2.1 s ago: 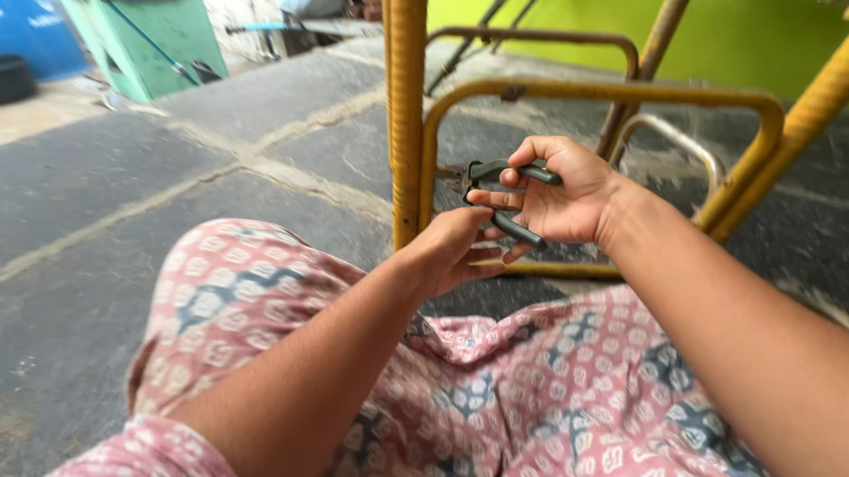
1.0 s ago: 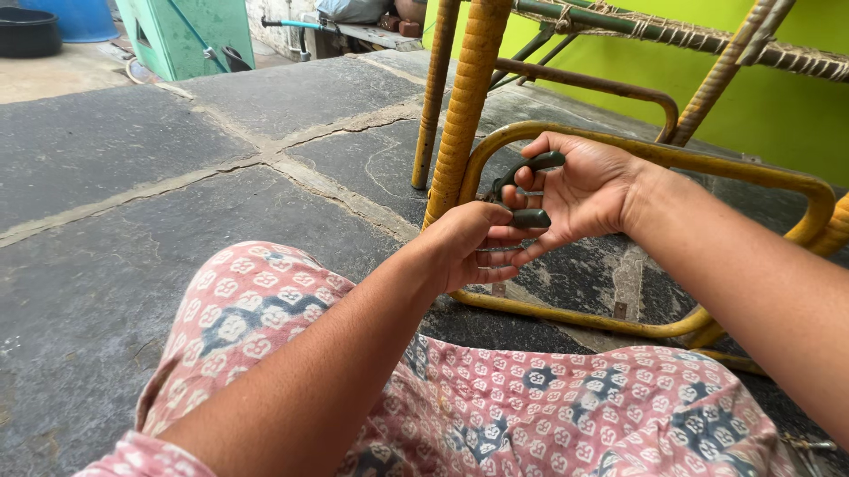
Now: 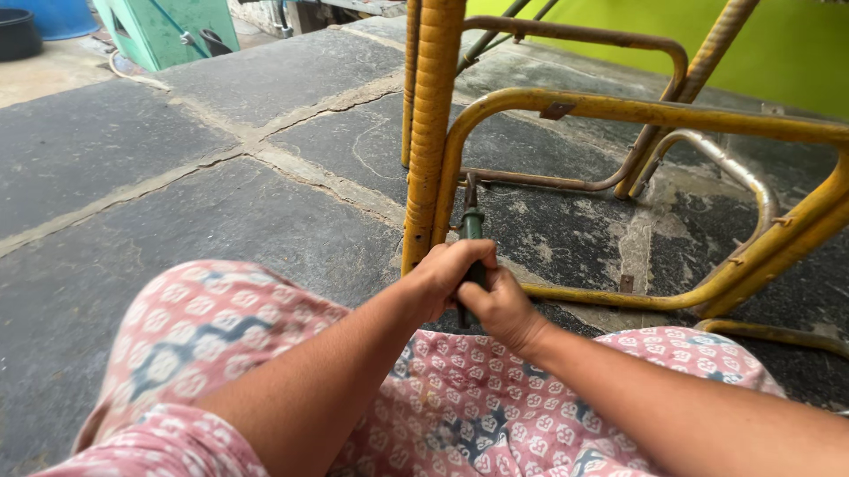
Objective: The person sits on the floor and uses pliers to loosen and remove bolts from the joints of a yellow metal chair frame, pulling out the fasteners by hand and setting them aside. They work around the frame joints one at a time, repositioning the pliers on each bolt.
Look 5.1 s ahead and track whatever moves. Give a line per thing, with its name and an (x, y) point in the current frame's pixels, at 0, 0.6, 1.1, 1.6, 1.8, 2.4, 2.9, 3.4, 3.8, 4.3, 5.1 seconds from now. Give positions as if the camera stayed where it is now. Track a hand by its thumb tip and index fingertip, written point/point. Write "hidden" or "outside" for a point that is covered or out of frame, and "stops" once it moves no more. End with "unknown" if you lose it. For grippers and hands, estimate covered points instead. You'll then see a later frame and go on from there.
green-handled pliers: (471, 238) (469, 238) (502, 247) (500, 221) (505, 208) (491, 222) (477, 261) (467, 240) (465, 237) (471, 240) (474, 236)
left hand: (488, 260)/(486, 268) (488, 257)/(475, 254) (530, 199)/(529, 243) (513, 155)/(510, 222) (510, 148)/(517, 204) (501, 154)/(509, 223) (502, 203)/(496, 245) (482, 245)/(477, 253) (488, 237)/(478, 253) (443, 208)/(419, 176) (437, 212)/(420, 174)
right hand: (459, 288)/(450, 280) (456, 294)/(460, 289) (494, 247)/(489, 252) (502, 187)/(520, 202) (511, 166)/(542, 186) (494, 185)/(518, 194) (468, 241)/(459, 257) (449, 280)/(445, 277) (455, 276)/(454, 267) (455, 270)/(450, 264) (464, 269)/(467, 240)

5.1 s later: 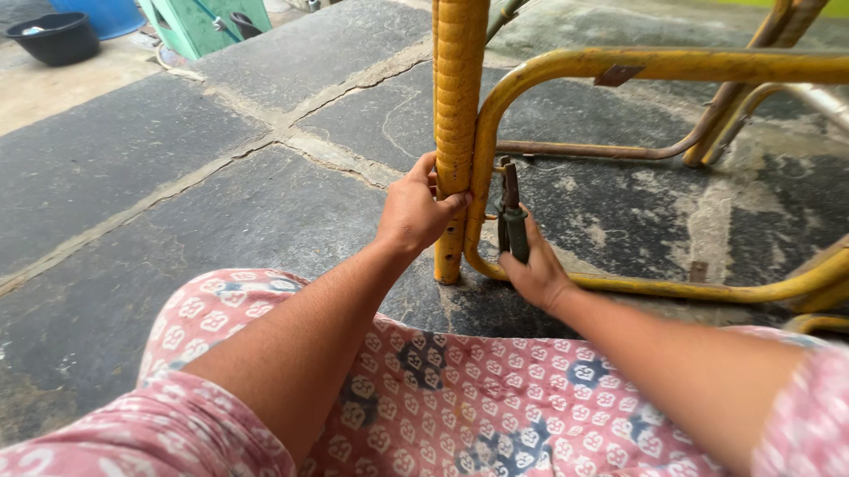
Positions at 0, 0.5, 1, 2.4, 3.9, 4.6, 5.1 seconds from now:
green-handled pliers: (512, 220) (542, 243) (551, 267) (534, 230) (530, 230) (518, 242) (510, 235)
left hand: (468, 198)/(448, 155) (483, 215)/(444, 212) (550, 268)/(539, 288) (487, 243)/(477, 247) (523, 229)/(539, 254) (478, 224)/(453, 212) (472, 206)/(402, 156)
right hand: (501, 258)/(505, 225) (538, 261)/(534, 262) (561, 282)/(505, 298) (533, 209)/(503, 253) (509, 213)/(487, 253) (507, 278)/(503, 267) (499, 270)/(496, 249)

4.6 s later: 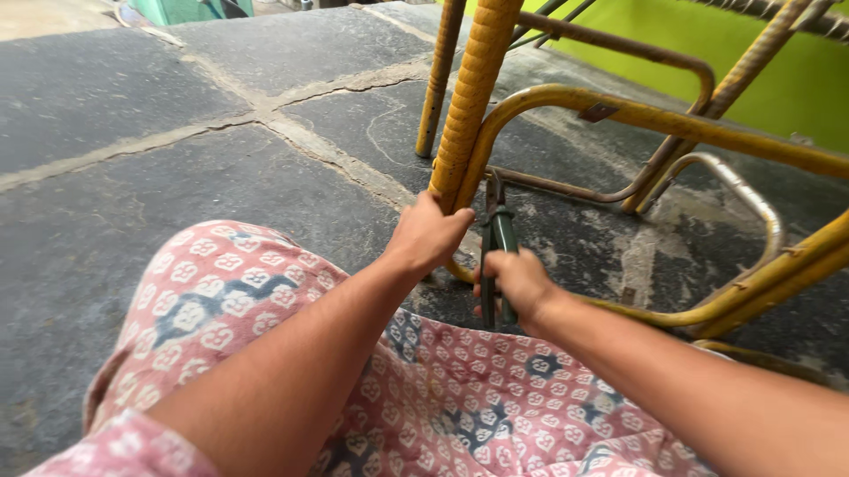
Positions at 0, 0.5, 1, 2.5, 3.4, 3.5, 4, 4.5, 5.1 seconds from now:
green-handled pliers: (497, 236) (486, 234) (496, 214) (525, 207) (488, 232) (490, 232) (497, 219) (518, 280) (404, 229)
left hand: (469, 213)/(445, 202) (462, 200)/(408, 145) (463, 184)/(449, 159) (466, 221)/(433, 192) (436, 192)/(436, 161) (438, 192)/(440, 160) (444, 196)/(442, 162) (472, 229)/(445, 248) (429, 175)/(422, 206)
right hand: (484, 265)/(480, 257) (472, 264)/(472, 246) (496, 240)/(492, 206) (522, 195)/(510, 215) (473, 263)/(474, 240) (483, 265)/(486, 227) (492, 245)/(500, 204) (510, 281)/(505, 286) (510, 166)/(495, 206)

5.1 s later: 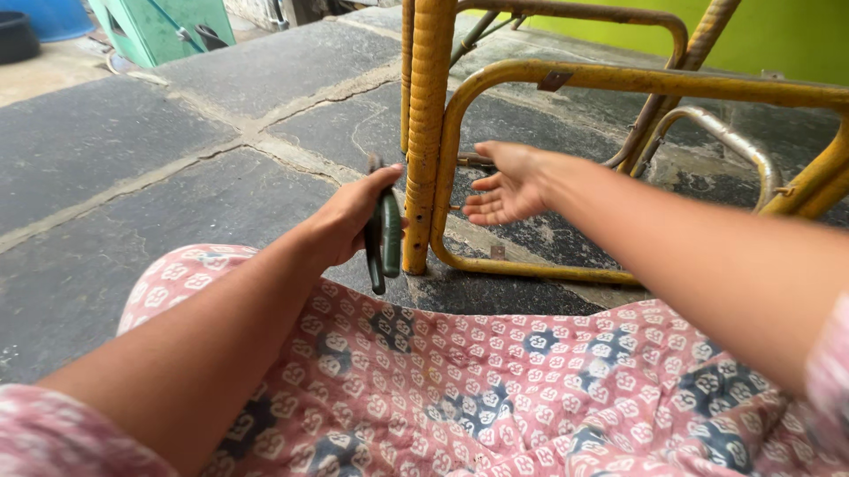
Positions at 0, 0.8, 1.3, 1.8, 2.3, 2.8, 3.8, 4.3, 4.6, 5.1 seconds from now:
green-handled pliers: (382, 225) (399, 240) (411, 250) (478, 257) (495, 235) (499, 188) (488, 182) (473, 222) (468, 218) (464, 213)
left hand: (398, 169)/(397, 201) (403, 188)/(408, 217) (416, 195)/(424, 228) (474, 226)/(475, 229) (498, 259)/(500, 255) (422, 219)/(420, 218) (430, 219)/(433, 216) (434, 231)/(435, 224) (427, 237)/(427, 230) (423, 242)/(424, 235)
right hand: (479, 149)/(472, 191) (464, 151)/(464, 166) (463, 187)/(459, 224) (483, 240)/(464, 260) (483, 208)/(484, 230) (488, 149)/(509, 172) (471, 149)/(492, 168) (456, 220)/(454, 229) (453, 231)/(453, 233) (448, 233)/(451, 224)

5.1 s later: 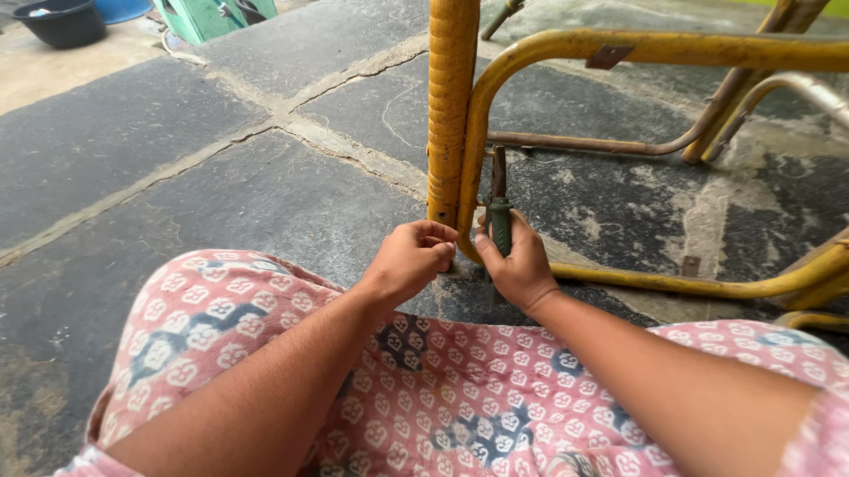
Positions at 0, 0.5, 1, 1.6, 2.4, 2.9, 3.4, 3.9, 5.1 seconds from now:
green-handled pliers: (499, 215) (523, 231) (510, 208) (485, 238) (510, 227) (531, 194) (524, 135) (499, 211) (526, 218)
left hand: (451, 246)/(453, 237) (463, 248)/(468, 242) (469, 245)/(472, 237) (471, 239)/(473, 237) (454, 255)/(469, 246) (470, 253)/(477, 241) (467, 249)/(478, 236) (472, 247)/(482, 238) (472, 259)/(481, 248)
right hand: (480, 237)/(483, 227) (499, 211)/(514, 220) (489, 163)/(507, 193) (477, 208)/(472, 223) (498, 252)/(506, 255) (517, 150)/(531, 176) (511, 95)/(521, 123) (498, 175)/(505, 205) (517, 188)/(518, 215)

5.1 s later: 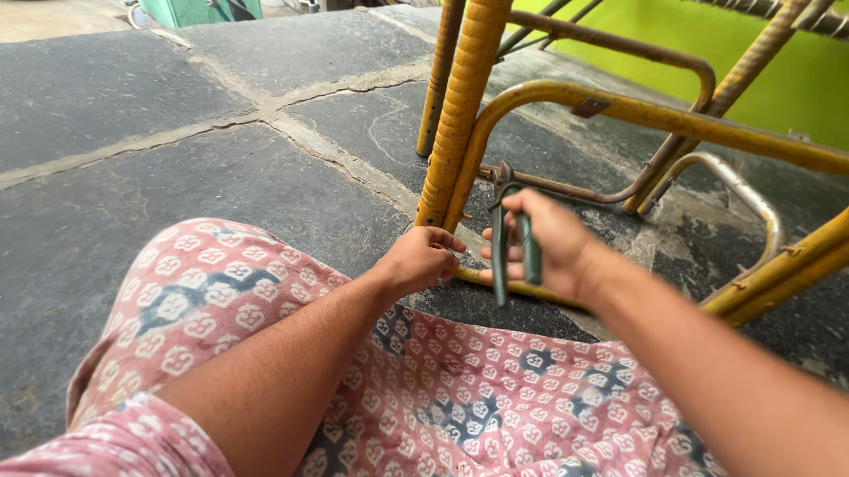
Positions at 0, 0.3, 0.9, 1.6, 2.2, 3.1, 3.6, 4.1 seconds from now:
green-handled pliers: (511, 225) (520, 207) (509, 202) (495, 236) (494, 227) (516, 201) (508, 194) (506, 201)
right hand: (506, 199)/(504, 222) (520, 166)/(536, 200) (507, 159)/(523, 192) (492, 217)/(489, 236) (485, 247)/(487, 241) (515, 166)/(537, 192) (508, 156)/(529, 181) (504, 162)/(524, 192)

